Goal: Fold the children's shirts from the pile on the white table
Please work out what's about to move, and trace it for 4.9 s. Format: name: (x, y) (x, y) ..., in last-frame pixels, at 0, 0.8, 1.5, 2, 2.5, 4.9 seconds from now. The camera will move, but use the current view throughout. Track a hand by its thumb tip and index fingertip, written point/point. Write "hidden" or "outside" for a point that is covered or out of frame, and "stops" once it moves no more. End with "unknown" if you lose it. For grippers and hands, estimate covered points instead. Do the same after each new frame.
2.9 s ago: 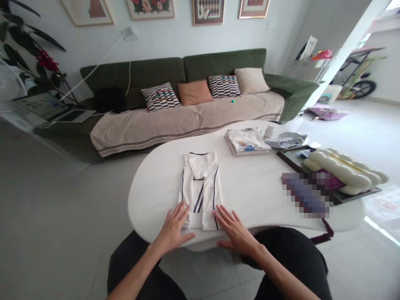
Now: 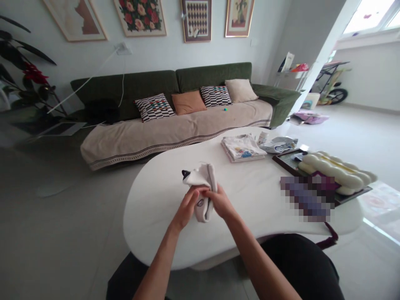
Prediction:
white number 7 jersey with navy trim: (202, 190) (215, 194) (215, 196) (215, 196) (214, 184) (244, 142)
left hand: (197, 191)/(205, 189) (198, 178)/(197, 179) (214, 191)/(208, 178) (207, 210)/(202, 196) (204, 186)/(197, 180) unknown
right hand: (204, 194)/(202, 183) (231, 180)/(234, 181) (217, 194)/(221, 182) (225, 228)/(223, 205) (231, 186)/(234, 180) (261, 153)/(258, 155)

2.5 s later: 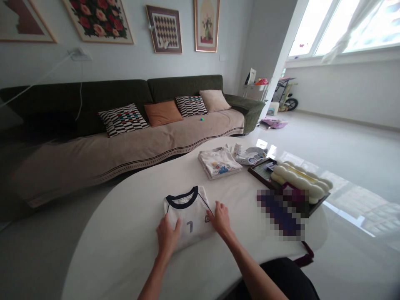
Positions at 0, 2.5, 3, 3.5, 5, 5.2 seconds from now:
white number 7 jersey with navy trim: (189, 218) (220, 158) (175, 155) hidden hidden hidden
pink shirt: hidden hidden (227, 160) (218, 163) (103, 246) (138, 251)
white shirt with pink print: hidden hidden (203, 153) (147, 221) outside (97, 236)
white shirt with blue cartoon print: (219, 161) (219, 161) (193, 170) (150, 259) stops
right hand: (210, 213)/(212, 203) (236, 169)/(235, 171) (189, 171)/(185, 161) (218, 175)/(218, 176) (96, 170)/(96, 175) (164, 200)/(161, 202)

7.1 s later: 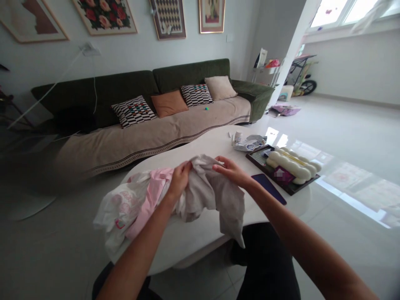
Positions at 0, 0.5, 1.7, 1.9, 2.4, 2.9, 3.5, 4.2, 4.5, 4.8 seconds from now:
light grey shirt with blue lettering: (212, 192) (198, 136) (211, 184) (213, 184) (213, 184) (213, 184) (218, 189) (218, 191) stops
left hand: (194, 165)/(198, 166) (180, 111)/(170, 97) (199, 177)/(198, 169) (206, 195)/(203, 183) (209, 207)/(206, 192) unknown
right hand: (212, 172)/(213, 170) (239, 96)/(238, 93) (218, 171)/(218, 163) (217, 197)/(218, 186) (224, 199)/(225, 187) unknown

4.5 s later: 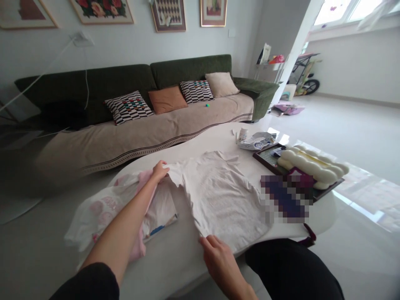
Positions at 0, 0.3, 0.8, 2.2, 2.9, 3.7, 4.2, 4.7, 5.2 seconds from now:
light grey shirt with blue lettering: (222, 198) (222, 198) (228, 200) (228, 196) (218, 207) (215, 210) (209, 209) stops
left hand: (168, 170)/(167, 165) (165, 175)/(168, 167) (201, 159)/(201, 158) (205, 177)/(201, 169) (214, 173)/(210, 171) (205, 154)/(205, 154) (189, 168)/(184, 163) (210, 167)/(205, 158) (211, 169)/(206, 161)
right hand: (211, 249)/(201, 250) (216, 249)/(206, 254) (241, 232)/(237, 235) (212, 240)/(213, 219) (255, 221)/(257, 218) (248, 226)/(242, 221) (239, 241)/(225, 228) (234, 243)/(224, 235) (221, 216)/(215, 200)

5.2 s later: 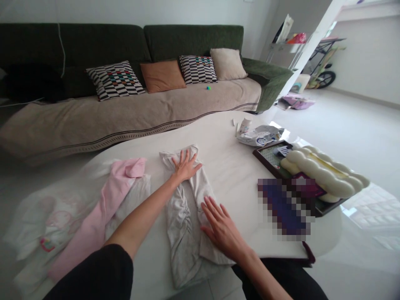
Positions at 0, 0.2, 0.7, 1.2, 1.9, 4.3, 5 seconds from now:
light grey shirt with blue lettering: (193, 212) (193, 212) (193, 212) (193, 212) (194, 198) (181, 215) (186, 208)
left hand: (202, 165)/(197, 154) (199, 170)/(196, 160) (204, 199)/(199, 176) outside/(197, 272) (174, 178)/(176, 179) outside (169, 176)/(168, 175)
right hand: (205, 227)/(200, 206) (193, 221)/(191, 198) (232, 289)/(215, 249) (242, 282)/(214, 264) (200, 173)/(199, 172) (176, 218)/(170, 205) (208, 179)/(210, 176)

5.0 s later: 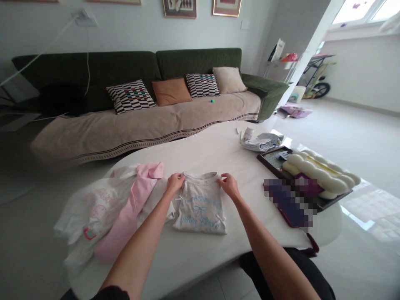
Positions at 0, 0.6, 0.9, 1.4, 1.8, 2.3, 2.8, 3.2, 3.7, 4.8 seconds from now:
light grey shirt with blue lettering: (201, 204) (201, 202) (200, 202) (201, 205) (201, 205) (210, 188) (221, 162) (226, 150) (220, 153) hidden
pink shirt: (130, 212) (130, 212) (130, 212) (130, 212) (130, 212) (130, 212) (130, 212) (130, 212) (142, 191) (224, 159)
left hand: (185, 177)/(183, 176) (184, 178)/(183, 177) (183, 188)/(184, 193) (194, 185)/(188, 175) (194, 183)/(188, 173) (195, 200)/(194, 190) (198, 232)/(199, 214) (173, 221)/(170, 208) (139, 206)/(147, 193) (174, 222)/(172, 203)
right hand: (219, 179)/(220, 177) (219, 179)/(220, 177) (219, 191)/(218, 196) (211, 187)/(215, 177) (206, 185)/(210, 173) (203, 211)/(202, 193) (216, 174)/(215, 164) (223, 159)/(223, 150) (153, 207)/(143, 198) (254, 71)/(257, 81)

